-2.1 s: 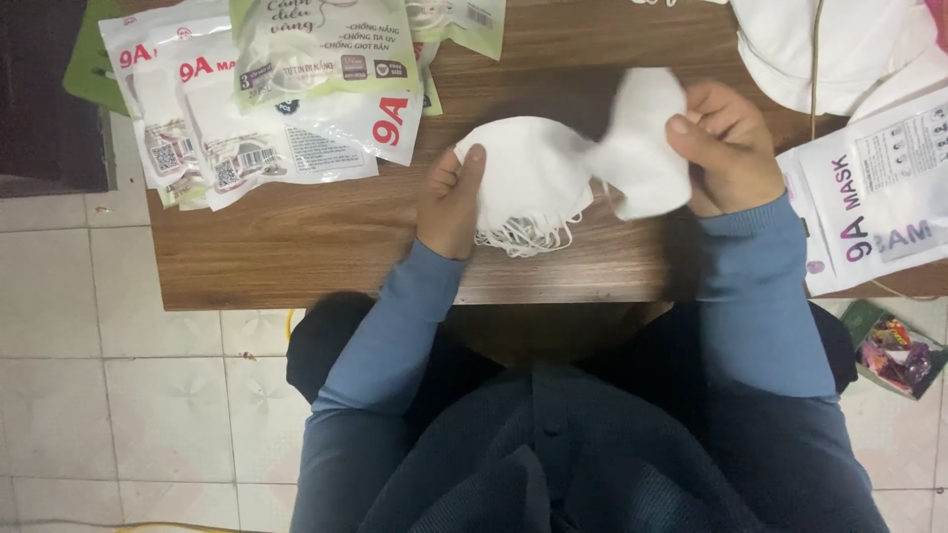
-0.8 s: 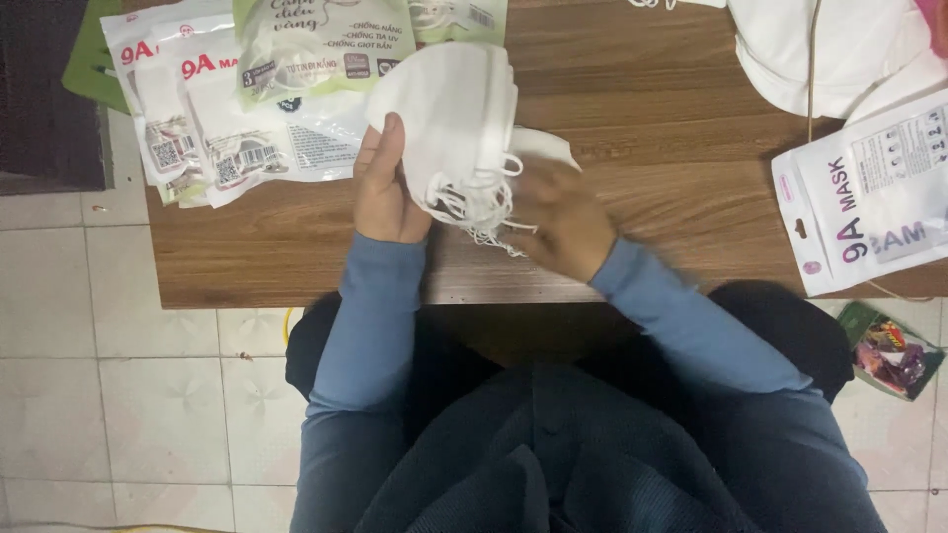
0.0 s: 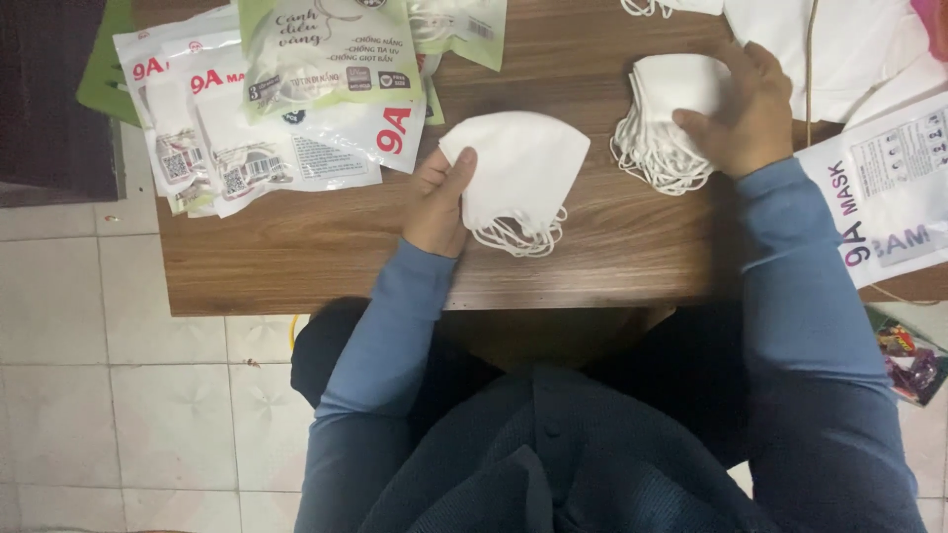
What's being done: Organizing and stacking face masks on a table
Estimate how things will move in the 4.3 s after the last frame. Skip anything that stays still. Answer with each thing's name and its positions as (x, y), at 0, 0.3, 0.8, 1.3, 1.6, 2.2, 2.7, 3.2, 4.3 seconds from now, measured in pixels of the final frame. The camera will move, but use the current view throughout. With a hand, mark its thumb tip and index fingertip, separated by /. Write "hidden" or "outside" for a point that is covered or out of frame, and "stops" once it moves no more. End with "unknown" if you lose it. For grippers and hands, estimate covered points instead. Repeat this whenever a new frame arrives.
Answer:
stack of white face masks: (515, 175) (520, 181) (522, 184) (527, 184) (526, 183) (511, 195) (539, 203) stops
white face mask: hidden hidden hidden (681, 98) (686, 111) (574, 197) (551, 196) hidden hidden
left hand: (467, 157)/(476, 136) (472, 164)/(479, 142) (474, 164)/(481, 143) (479, 166)/(485, 146) (480, 165)/(486, 147) (497, 167)/(502, 158) (504, 166)/(516, 157) (515, 194)/(531, 185) (522, 191)/(530, 174)
right hand: (686, 121)/(711, 51) (689, 123)/(709, 45) (684, 126)/(707, 48) (684, 129)/(704, 43) (696, 102)/(725, 66) (595, 161)/(601, 151) (574, 167)/(582, 161) (670, 122)/(717, 51) (691, 115)/(715, 87)

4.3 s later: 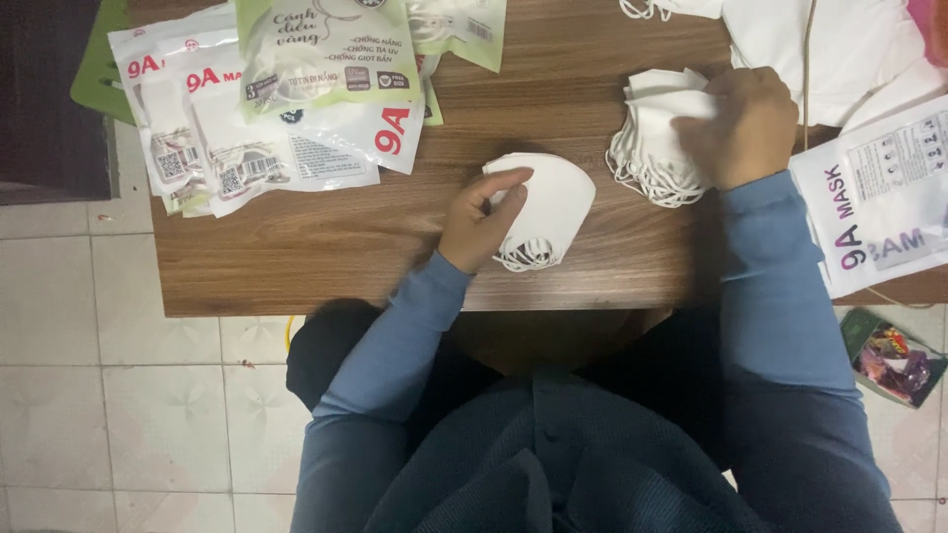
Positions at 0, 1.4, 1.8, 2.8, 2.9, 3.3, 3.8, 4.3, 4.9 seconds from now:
white face mask: hidden (676, 119) (676, 126) (557, 203) (553, 204) hidden hidden hidden hidden
white face mask: hidden hidden hidden hidden hidden hidden (678, 126) (678, 126) (654, 145)
left hand: (521, 194)/(529, 177) (512, 186)/(517, 178) (506, 182)/(510, 174) (507, 176)/(518, 181) (507, 177)/(518, 181) (505, 181)/(513, 179) (505, 181)/(512, 177) (503, 183)/(511, 179) (499, 179)/(502, 175)
right hand: (690, 117)/(714, 90) (671, 154)/(702, 70) (712, 114)/(729, 88) (578, 179)/(585, 172) (574, 180)/(581, 173) (659, 127)/(654, 115) (689, 149)/(728, 83) (681, 149)/(712, 83) (691, 136)/(695, 115)

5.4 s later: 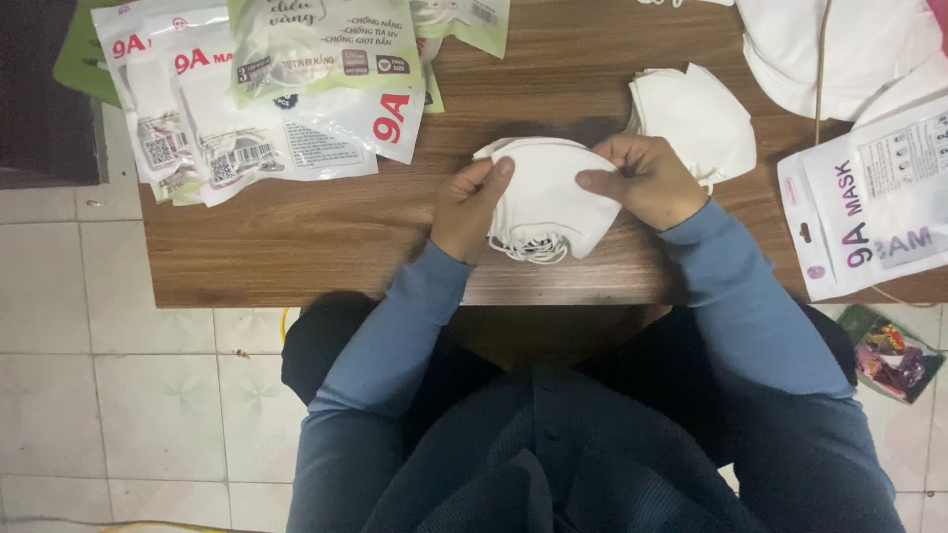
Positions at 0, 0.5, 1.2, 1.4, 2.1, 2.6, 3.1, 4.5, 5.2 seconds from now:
stack of white face masks: (536, 200) (547, 199) (538, 203) (527, 190) (520, 168) (533, 129) (529, 145) (521, 136) (522, 144)
white face mask: hidden hidden (677, 121) (679, 117) (560, 110) hidden hidden hidden hidden
white face mask: hidden hidden hidden hidden hidden hidden hidden (701, 70) (636, 141)
left hand: (504, 163)/(510, 163) (504, 168)/(511, 167) (501, 174)/(501, 166) (491, 163)/(487, 148) (503, 78)/(525, 50) (502, 79)/(518, 59) (500, 104)/(531, 90) (478, 72)/(496, 71) (509, 91)/(514, 83)
right hand: (581, 178)/(585, 171) (616, 144)/(625, 135) (680, 141)/(721, 68) (712, 105)/(720, 64) (608, 88)/(604, 81) (660, 50)/(678, 24) (647, 86)/(687, 19) (692, 84)/outside (625, 147)/(626, 89)

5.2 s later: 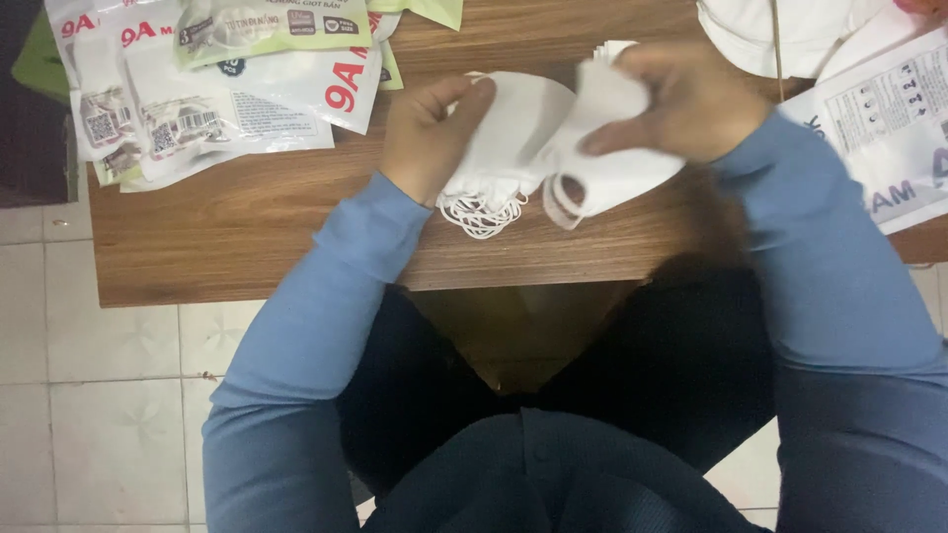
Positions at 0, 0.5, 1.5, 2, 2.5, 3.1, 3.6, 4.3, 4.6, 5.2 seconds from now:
stack of white face masks: (499, 145) (505, 170) (500, 134) (498, 135) (504, 156) (523, 135) (522, 138) (513, 137) (512, 142) (517, 162)
white face mask: (610, 141) (557, 163) hidden hidden hidden hidden hidden hidden hidden hidden
white face mask: hidden hidden (642, 84) (624, 100) (549, 141) hidden hidden hidden hidden hidden
white face mask: hidden hidden hidden hidden hidden (643, 85) (636, 96) (651, 77) (598, 123) (567, 148)
left hand: (483, 91)/(489, 89) (519, 126)/(521, 118) (469, 79)/(473, 80) (474, 85)/(478, 82) (502, 104)/(503, 96) (488, 91)/(492, 83) (490, 94)/(490, 85) (481, 93)/(477, 73) (499, 95)/(509, 65) (526, 119)/(534, 103)
right hand: (600, 146)/(595, 92) (546, 181)/(564, 138) (645, 94)/(656, 31) (645, 60)/(645, 48) (562, 112)/(568, 101) (641, 80)/(667, 30) (641, 109)/(657, 57) (664, 70)/(663, 33) (596, 127)/(590, 91) (561, 146)/(544, 99)

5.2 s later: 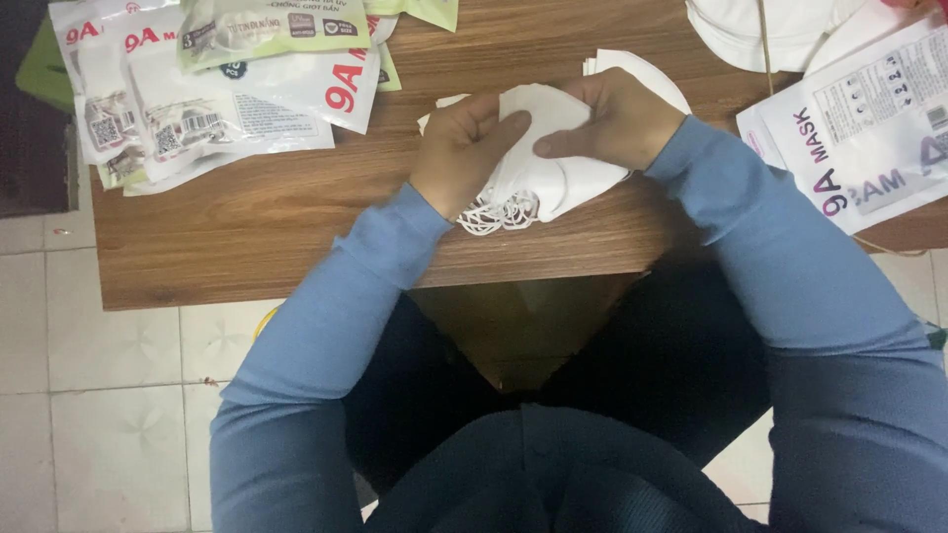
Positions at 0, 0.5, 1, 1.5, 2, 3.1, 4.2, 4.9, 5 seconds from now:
stack of white face masks: (511, 166) (514, 138) (515, 142) (514, 143) (502, 139) (501, 148) (509, 140) (503, 148) (502, 147)
white face mask: hidden (631, 101) (631, 101) (632, 100) (649, 52) (548, 116) hidden hidden hidden
white face mask: hidden hidden hidden hidden hidden hidden (613, 114) (616, 93) (620, 57)
left hand: (519, 124)/(527, 109) (477, 101)/(488, 84) (480, 106)/(489, 91) (479, 106)/(487, 89) (466, 97)/(474, 81) (480, 95)/(496, 84) (467, 105)/(484, 84) (474, 118)/(483, 95) (476, 109)/(483, 92)
right hand: (554, 150)/(537, 105) (628, 94)/(650, 65) (627, 114)/(631, 93) (639, 103)/(645, 61) (692, 16)/outside (562, 76)/(562, 62) (615, 113)/(627, 65) (631, 57)/(639, 41) (655, 23)/(659, 2)

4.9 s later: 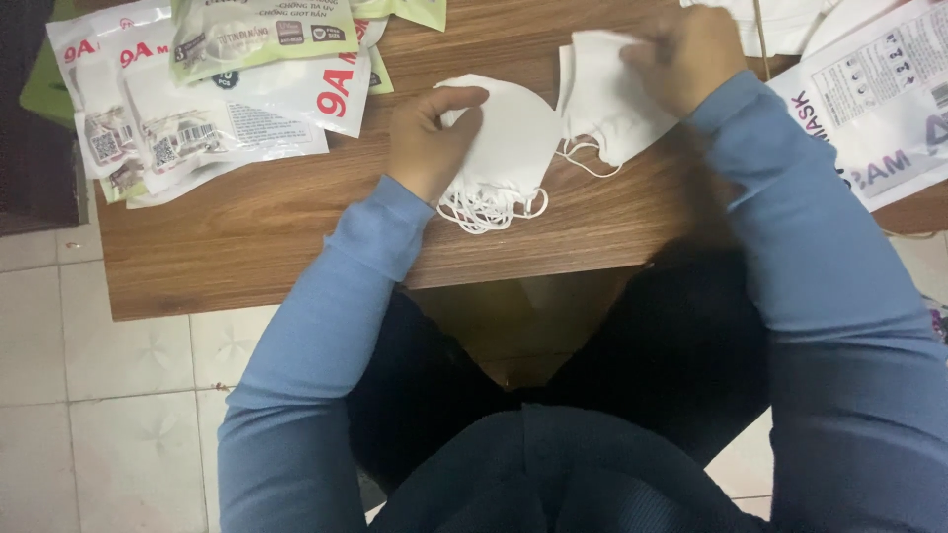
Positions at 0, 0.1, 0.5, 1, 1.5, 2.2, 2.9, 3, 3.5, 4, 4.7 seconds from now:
white face mask: (619, 89) (621, 52) (549, 136) hidden hidden hidden hidden hidden hidden hidden hidden
white face mask: hidden hidden hidden (615, 102) (614, 106) (614, 102) (544, 137) (541, 139) hidden hidden hidden
white face mask: hidden hidden hidden hidden hidden hidden (641, 60) (641, 60) (622, 81) (625, 81) (553, 126)
left hand: (474, 119)/(483, 96) (476, 111)/(482, 93) (487, 92)/(496, 100) (477, 97)/(479, 95) (470, 92)/(473, 95) (466, 91)/(473, 93) (481, 97)/(489, 96) (482, 95)/(493, 99) (468, 95)/(474, 92) (462, 100)/(455, 104) (491, 97)/(498, 93)
right hand: (633, 53)/(641, 36) (656, 17)/outside (561, 99)/(552, 97) (612, 70)/(631, 54) (618, 97)/(629, 70) (633, 58)/(634, 48) (556, 104)/(552, 105) (553, 106)/(545, 108) (626, 60)/(646, 39) (640, 71)/(652, 49) (556, 103)/(554, 97)

